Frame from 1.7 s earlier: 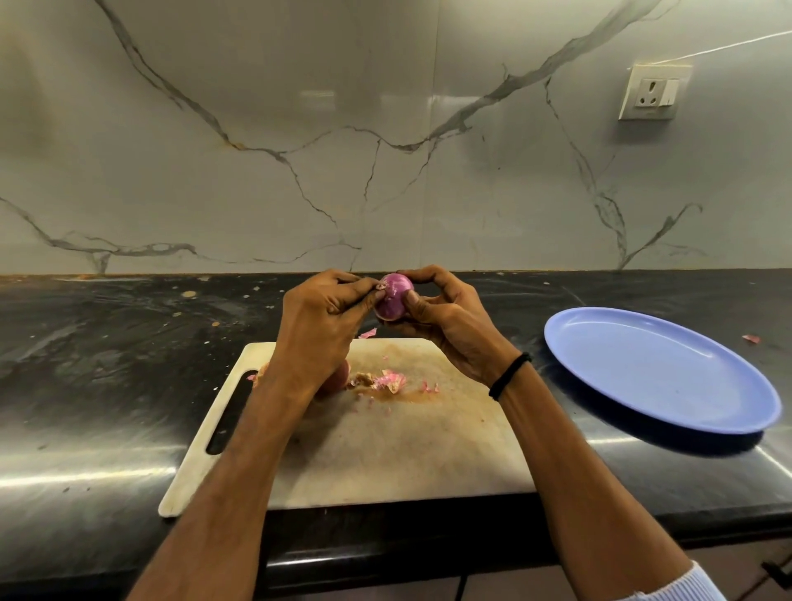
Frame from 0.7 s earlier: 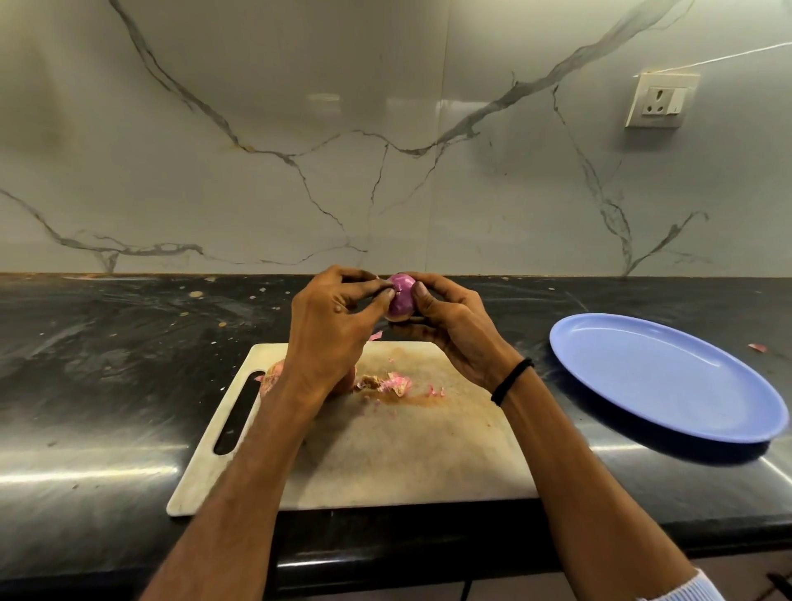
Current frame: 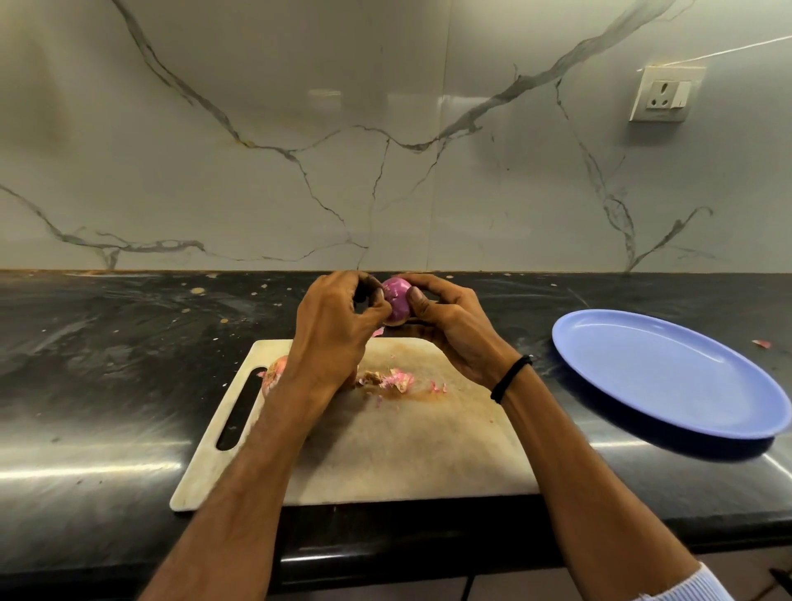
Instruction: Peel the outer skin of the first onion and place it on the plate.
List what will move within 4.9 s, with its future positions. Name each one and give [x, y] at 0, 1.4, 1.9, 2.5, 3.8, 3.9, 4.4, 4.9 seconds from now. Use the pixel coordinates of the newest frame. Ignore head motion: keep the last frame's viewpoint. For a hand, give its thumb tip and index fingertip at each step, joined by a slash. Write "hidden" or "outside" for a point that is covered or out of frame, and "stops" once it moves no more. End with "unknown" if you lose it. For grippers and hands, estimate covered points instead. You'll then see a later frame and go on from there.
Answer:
small red onion: [396, 300] [399, 295] [399, 300] [405, 286] [412, 290] [412, 290] [411, 283] [413, 295]
left hand: [381, 297]/[374, 286] [376, 281]/[371, 279] [398, 280]/[389, 272] [376, 278]/[374, 270] [399, 288]/[389, 264] [400, 288]/[388, 264] [391, 287]/[384, 257] [392, 294]/[388, 271]
right hand: [408, 292]/[395, 282] [422, 274]/[392, 282] [418, 276]/[391, 287] [427, 274]/[403, 279] [432, 262]/[401, 283] [434, 260]/[400, 285] [436, 258]/[402, 282] [432, 263]/[398, 286]

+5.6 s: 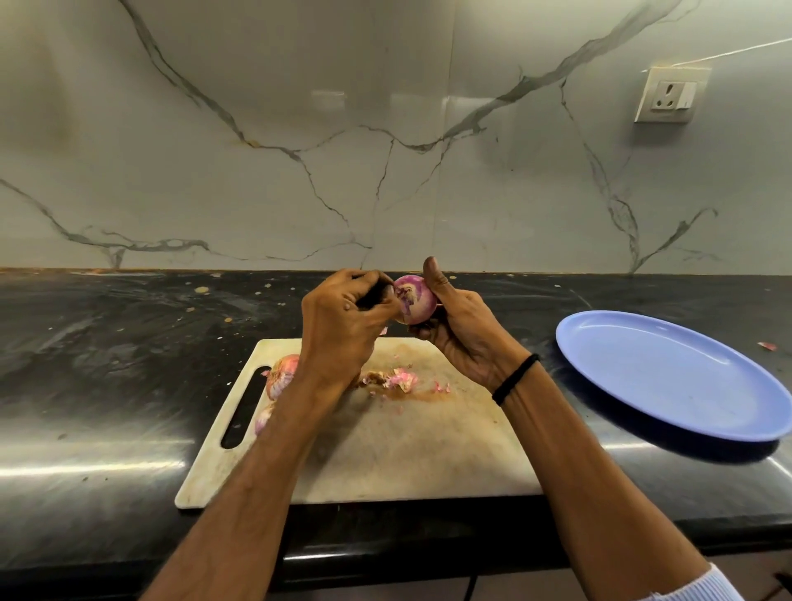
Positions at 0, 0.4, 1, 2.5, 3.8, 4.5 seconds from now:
left hand: [394, 293]/[389, 275] [400, 294]/[395, 273] [398, 301]/[388, 281] [400, 296]/[400, 293] [404, 313]/[391, 298] [348, 273]/[358, 279]
right hand: [428, 265]/[399, 294] [437, 263]/[406, 287] [428, 270]/[403, 302] [427, 281]/[397, 287] [419, 288]/[396, 307] [435, 280]/[406, 294]

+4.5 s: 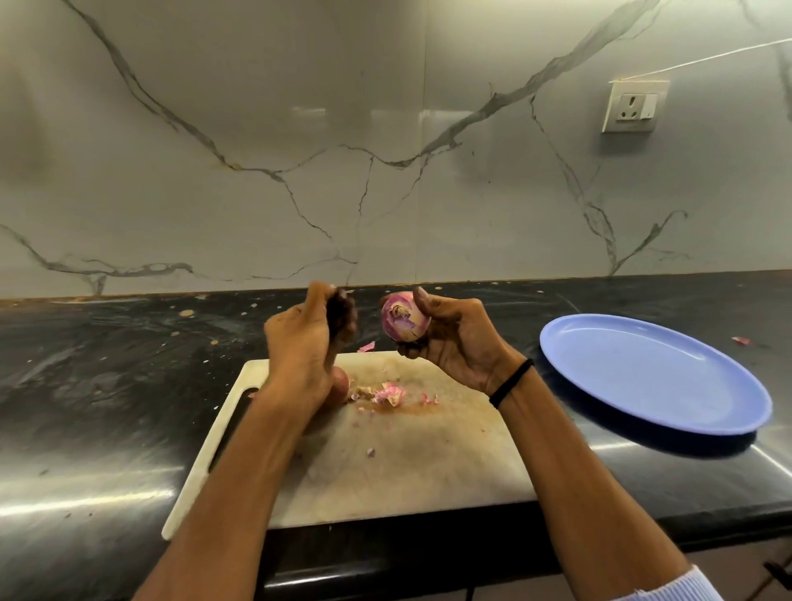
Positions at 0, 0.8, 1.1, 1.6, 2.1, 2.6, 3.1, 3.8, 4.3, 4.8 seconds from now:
small red onion: [405, 316] [408, 324] [401, 325] [403, 310] [395, 306] [381, 301] [376, 309] [372, 308] [374, 305] [379, 315]
left hand: [331, 291]/[341, 297] [390, 324]/[382, 307] [388, 322]/[377, 311] [344, 296]/[348, 297] [349, 300]/[358, 289] [365, 296]/[364, 280] [365, 304]/[368, 280] [359, 302]/[356, 285] [366, 300]/[358, 282] [373, 308]/[363, 295]
right hand: [416, 295]/[389, 309] [411, 295]/[393, 322] [402, 298]/[387, 325] [419, 290]/[387, 293] [410, 297]/[389, 285] [397, 298]/[399, 277] [394, 306]/[391, 294] [402, 310]/[390, 301] [392, 299]/[394, 288] [397, 300]/[394, 305]

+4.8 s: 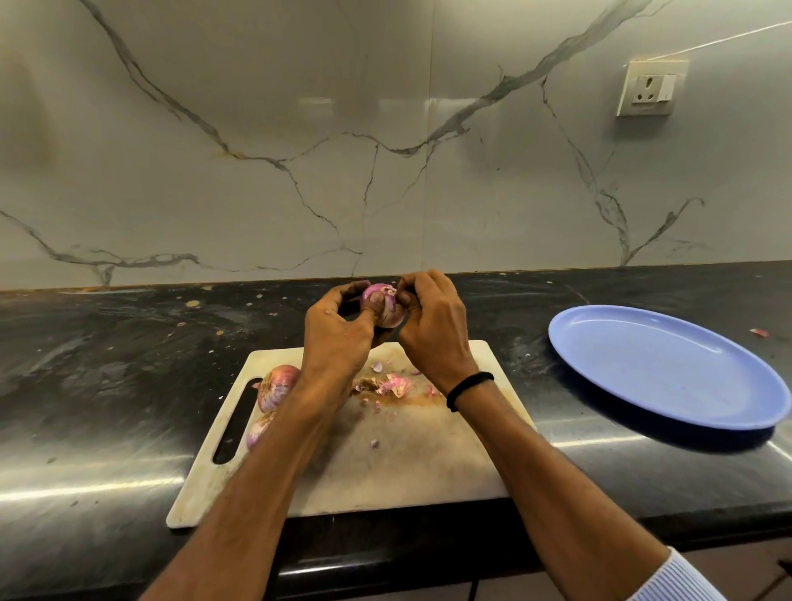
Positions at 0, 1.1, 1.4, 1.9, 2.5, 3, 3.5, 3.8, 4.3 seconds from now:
small red onion: [384, 305] [368, 297] [370, 303] [369, 301] [375, 305] [369, 305] [361, 295] [365, 294] [369, 297]
left hand: [378, 298]/[367, 285] [350, 279]/[359, 277] [355, 282]/[365, 279] [352, 280]/[364, 283] [363, 287]/[369, 286] [350, 294]/[363, 304] [339, 283]/[353, 292] [351, 283]/[355, 283] [347, 293]/[363, 284]
right hand: [402, 290]/[399, 295] [383, 304]/[377, 282] [382, 313]/[381, 283] [382, 310]/[388, 299] [397, 292]/[390, 289] [410, 295]/[392, 294] [414, 286]/[420, 274] [379, 292]/[384, 275] [404, 297]/[396, 287]

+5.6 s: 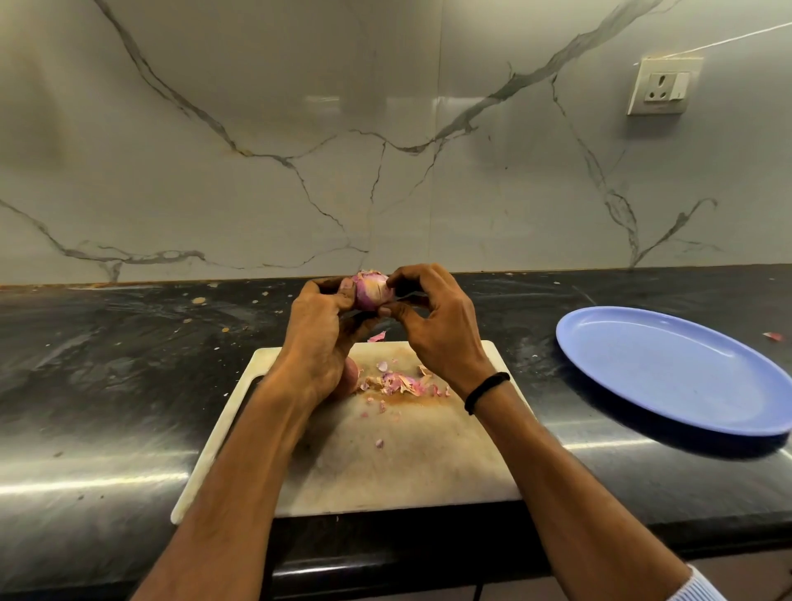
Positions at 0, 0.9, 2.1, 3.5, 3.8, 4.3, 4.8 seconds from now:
left hand: [349, 286]/[354, 277] [355, 284]/[352, 276] [345, 285]/[351, 276] [339, 288]/[355, 273] [346, 276]/[368, 281] [340, 271]/[358, 286] [349, 273]/[366, 280]
right hand: [389, 304]/[395, 281] [400, 303]/[397, 295] [419, 292]/[407, 266] [425, 288]/[412, 266] [398, 295]/[391, 276] [431, 288]/[412, 277] [392, 292]/[399, 283]

